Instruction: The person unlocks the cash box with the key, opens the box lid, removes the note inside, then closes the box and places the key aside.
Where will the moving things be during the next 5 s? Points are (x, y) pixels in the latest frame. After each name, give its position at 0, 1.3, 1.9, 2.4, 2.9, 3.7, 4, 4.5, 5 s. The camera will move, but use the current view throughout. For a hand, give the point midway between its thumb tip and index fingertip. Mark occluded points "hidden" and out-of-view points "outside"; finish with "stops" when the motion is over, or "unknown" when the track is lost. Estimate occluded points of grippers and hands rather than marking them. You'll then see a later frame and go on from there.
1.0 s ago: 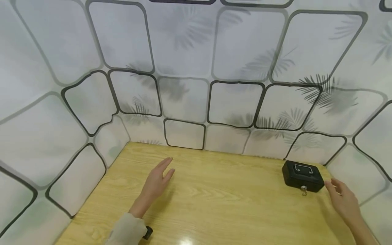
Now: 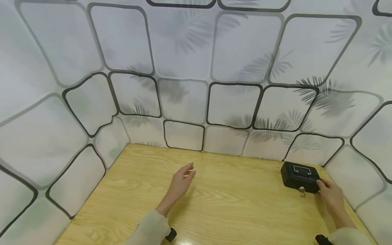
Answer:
black metal cash box: (301, 177) (261, 177) (251, 179) (245, 180) (238, 179) (221, 176) (216, 175) stops
small silver key on a ring: (303, 191) (262, 192) (251, 194) (245, 195) (237, 195) (220, 191) (216, 190) stops
left hand: (194, 167) (216, 169) (238, 174) (235, 176) (228, 177) (211, 175) (207, 173) stops
right hand: (319, 178) (275, 177) (264, 180) (258, 182) (250, 181) (231, 177) (227, 176) (229, 175) (224, 188)

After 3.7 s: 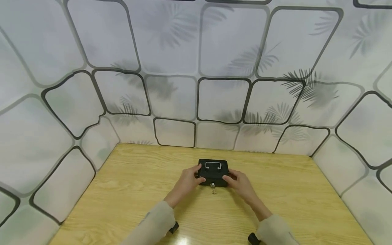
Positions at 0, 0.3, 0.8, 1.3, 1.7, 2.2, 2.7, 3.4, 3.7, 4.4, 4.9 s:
right hand: (223, 173) (220, 171) (222, 171) (216, 184) (208, 187) (205, 189) (205, 190) (207, 188) (210, 188) (220, 170) (219, 170)

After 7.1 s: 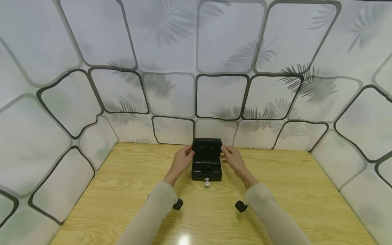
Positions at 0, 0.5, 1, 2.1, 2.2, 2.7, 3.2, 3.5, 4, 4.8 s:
black plastic coin tray: (206, 167) (206, 167) (206, 167) (206, 167) (206, 167) (206, 167) (207, 167) (206, 166) (215, 162) (244, 159)
left hand: (193, 148) (193, 149) (193, 152) (194, 164) stops
right hand: (222, 146) (222, 147) (223, 148) (217, 165) (216, 165) (216, 167) (216, 166) (216, 165) (226, 162) (253, 161)

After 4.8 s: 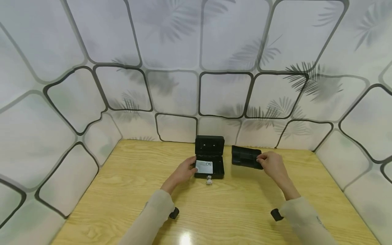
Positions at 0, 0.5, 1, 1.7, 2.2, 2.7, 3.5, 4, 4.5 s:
black plastic coin tray: (247, 157) (261, 157) stops
right hand: (256, 160) (270, 159) (273, 160) (272, 159) (270, 152) (243, 149) (214, 157) (210, 162) (209, 165)

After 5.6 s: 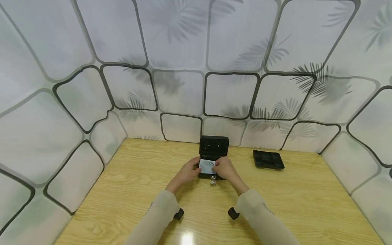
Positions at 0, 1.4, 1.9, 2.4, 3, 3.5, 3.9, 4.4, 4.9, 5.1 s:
folded pale green 50 banknote: (208, 167) (229, 155) (256, 157) (263, 170) (249, 177) (246, 177) stops
right hand: (215, 169) (232, 152) (260, 154) (266, 167) (253, 174) (250, 176) (249, 178) (249, 179) (249, 176) (248, 169)

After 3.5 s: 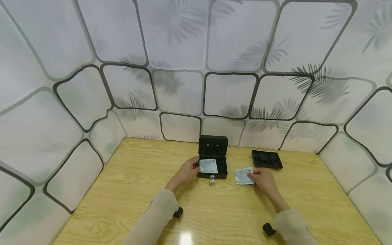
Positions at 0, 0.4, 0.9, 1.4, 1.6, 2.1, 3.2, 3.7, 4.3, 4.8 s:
right hand: (248, 176) (248, 177) (248, 179) (248, 175) (247, 169) (230, 160) (215, 167) (214, 164) (209, 166) (212, 167)

